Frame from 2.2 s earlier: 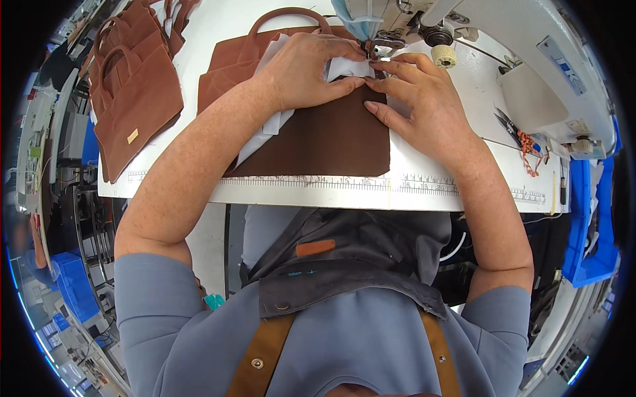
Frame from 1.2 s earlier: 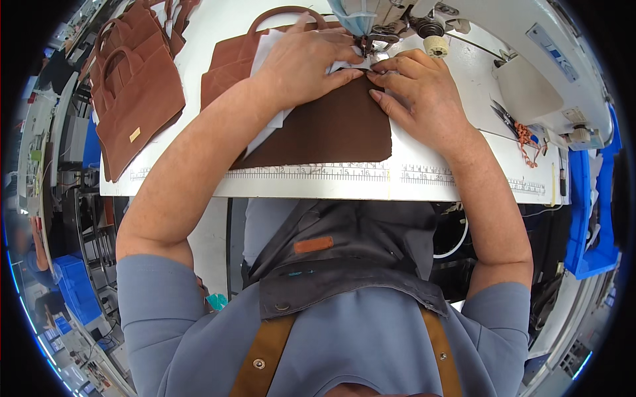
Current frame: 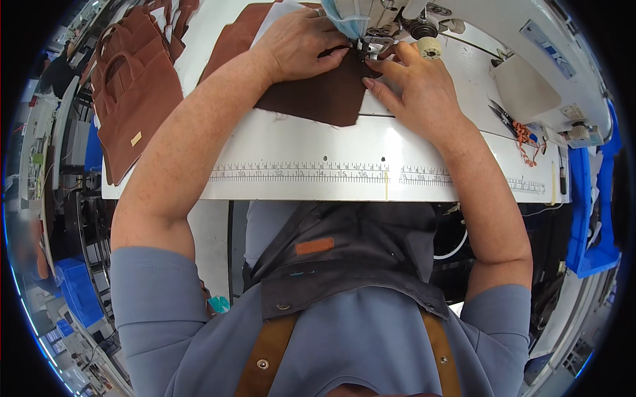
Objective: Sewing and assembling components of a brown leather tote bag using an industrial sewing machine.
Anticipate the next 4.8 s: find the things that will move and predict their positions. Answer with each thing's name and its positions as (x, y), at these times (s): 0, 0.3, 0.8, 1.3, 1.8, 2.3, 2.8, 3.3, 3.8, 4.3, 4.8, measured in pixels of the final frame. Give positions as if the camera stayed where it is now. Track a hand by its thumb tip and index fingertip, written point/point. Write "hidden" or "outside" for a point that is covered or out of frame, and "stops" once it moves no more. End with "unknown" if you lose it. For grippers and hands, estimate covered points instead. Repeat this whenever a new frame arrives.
brown leather tote bag panel with handle: (290, 65) (300, 53) (304, 46) (295, 47) (266, 168) (259, 160) (294, 151) (253, 232) (180, 306) (195, 305) (187, 309)
left hand: (340, 52)/(343, 39) (342, 30)/(362, 10) (333, 20)/(358, 12) (337, 28)/(343, 4) (286, 103)/(270, 77) (258, 55)/(249, 37) (205, 169)/(202, 113) (163, 259)/(179, 228) (137, 298)/(139, 268) (143, 342)/(131, 297) (135, 308)/(134, 271)
right hand: (372, 83)/(376, 66) (373, 85)/(376, 64) (374, 87)/(376, 67) (380, 82)/(378, 65) (352, 121)/(346, 85) (338, 204)/(321, 161) (384, 124)/(377, 105) (327, 162)/(319, 145) (262, 233)/(255, 219) (279, 259)/(292, 252) (272, 236)/(266, 224)

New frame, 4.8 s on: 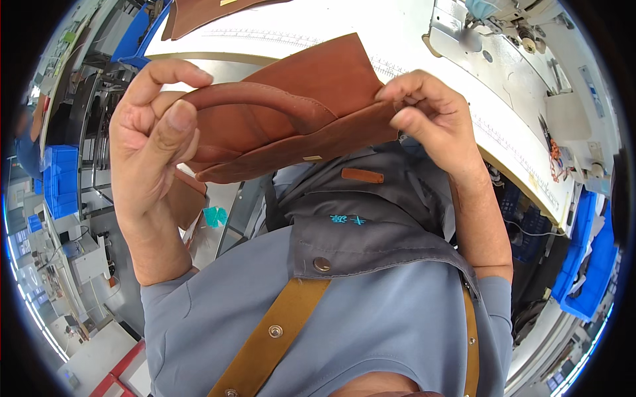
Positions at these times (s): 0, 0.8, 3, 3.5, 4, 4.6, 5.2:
brown leather tote bag panel with handle: (293, 114) (173, 181) (199, 198) stops
brown leather tote bag panel with handle: (219, 12) (219, 12) outside outside (228, 38) (402, 97) (424, 126)
left hand: (180, 108)/(200, 74) (120, 174)/(126, 172) outside outside (331, 27)/(294, 12) (481, 169)/(487, 148) (439, 114)/(436, 94)
right hand: (395, 103)/(387, 94) (455, 77)/(453, 80) outside (248, 39)/(224, 11) (289, 4)/outside (443, 61)/(446, 43) (457, 89)/(452, 72)

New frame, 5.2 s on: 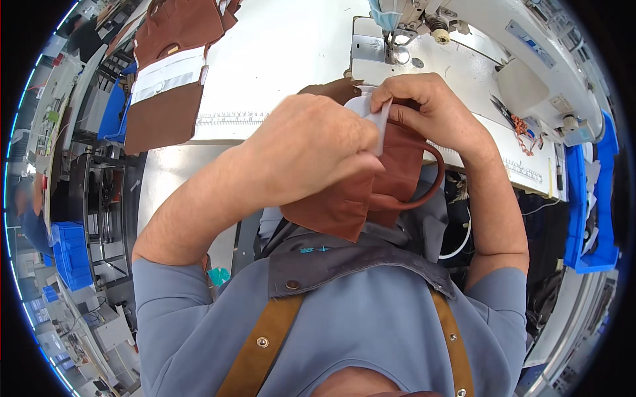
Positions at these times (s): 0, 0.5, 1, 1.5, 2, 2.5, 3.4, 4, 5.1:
brown leather tote bag panel with handle: (358, 164) (340, 156) (342, 156) (337, 156) (339, 151) (337, 147) (380, 136) (376, 130) (367, 123)
left hand: (363, 151)/(353, 135) (366, 125)/(365, 101) (359, 126)/(356, 108) (340, 126)/(324, 119) (355, 134)/(338, 120) (348, 122)/(332, 105) (381, 57)/(374, 53) (381, 53)/(370, 48) (377, 47)/(369, 33)
right hand: (383, 116)/(373, 101) (393, 125)/(386, 122) (382, 121)/(391, 112) (378, 131)/(382, 131) (401, 128)/(409, 129) (376, 117)/(382, 119) (408, 69)/(403, 64) (406, 67)/(396, 59) (410, 65)/(404, 58)

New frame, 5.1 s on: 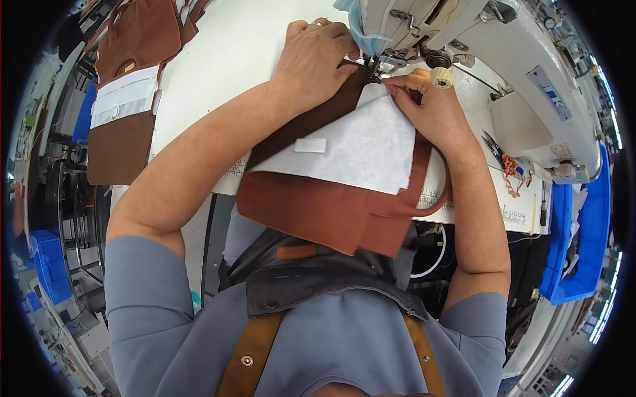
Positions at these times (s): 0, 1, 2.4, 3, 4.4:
brown leather tote bag panel with handle: (336, 159) (291, 98) (295, 85) (291, 71) (292, 72)
left hand: (355, 68)/(347, 50) (345, 121)/(362, 93) (350, 95)/(359, 89) (347, 82)/(358, 77) (351, 83)/(356, 79)
right hand: (392, 92)/(387, 83) (372, 123)/(378, 94) (384, 107)/(380, 101) (383, 101)/(378, 86) (426, 63)/(406, 74)

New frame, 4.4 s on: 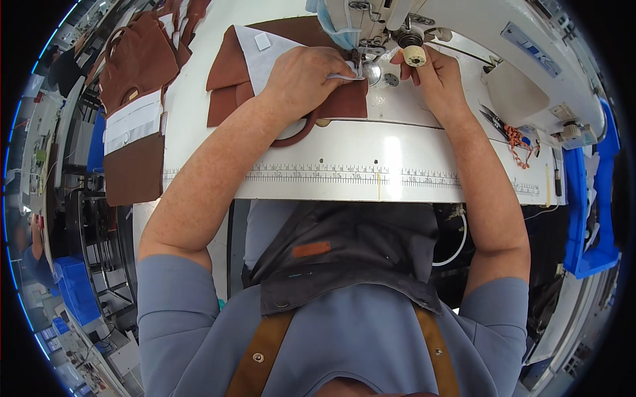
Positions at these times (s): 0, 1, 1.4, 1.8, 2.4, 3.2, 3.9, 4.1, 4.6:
brown leather tote bag panel with handle: (285, 77) (264, 150) (272, 152) (309, 147) (285, 256) (229, 273) (226, 275) (226, 275) (288, 251)
left hand: (342, 78)/(346, 74) (162, 137)/(169, 137) (173, 164)/(179, 163) (245, 209)/(222, 184) (195, 217)/(193, 218) (135, 256)/(133, 257) (139, 281)/(129, 279) (136, 285)/(127, 277) (204, 218)/(201, 202)
right hand: (409, 47)/(394, 61) (351, 113)/(323, 118) (334, 136)/(317, 131) (341, 103)/(327, 94) (332, 276)/(309, 289) (319, 324)/(306, 327) (321, 314)/(307, 319) (320, 312)/(306, 318) (344, 277)/(341, 272)

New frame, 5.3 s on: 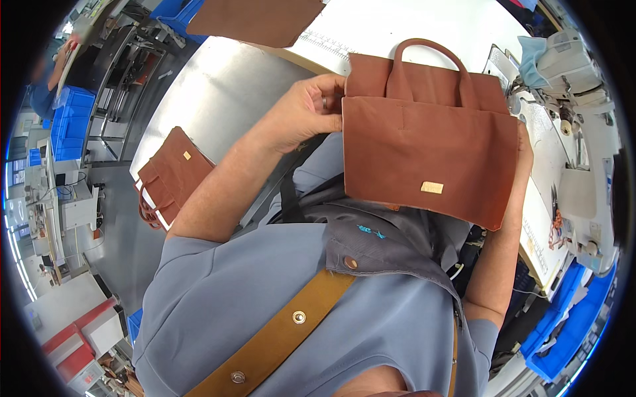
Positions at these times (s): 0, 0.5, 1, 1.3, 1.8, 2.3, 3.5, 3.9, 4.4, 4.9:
brown leather tote bag panel with handle: (427, 144) (415, 138) (424, 143) (424, 144) (438, 145) (427, 123) (426, 108) (410, 122) (397, 133) (388, 139)
left hand: (352, 120)/(363, 94) (340, 119)/(349, 112) (334, 101)/(337, 104) (336, 102)/(337, 106) (352, 123)/(365, 120) (363, 91)/(368, 82) (357, 131)/(361, 104) (457, 140)/(477, 70) (432, 99)/(441, 76) (446, 105)/(442, 87)
right hand: (503, 127)/(494, 116) (489, 131)/(491, 123) (531, 138)/(544, 133) (552, 126)/(565, 134) (555, 113)/(559, 140) (554, 111)/(555, 140) (496, 101)/(485, 96) (459, 105)/(464, 99) (455, 114)/(460, 112) (457, 121)/(463, 116)

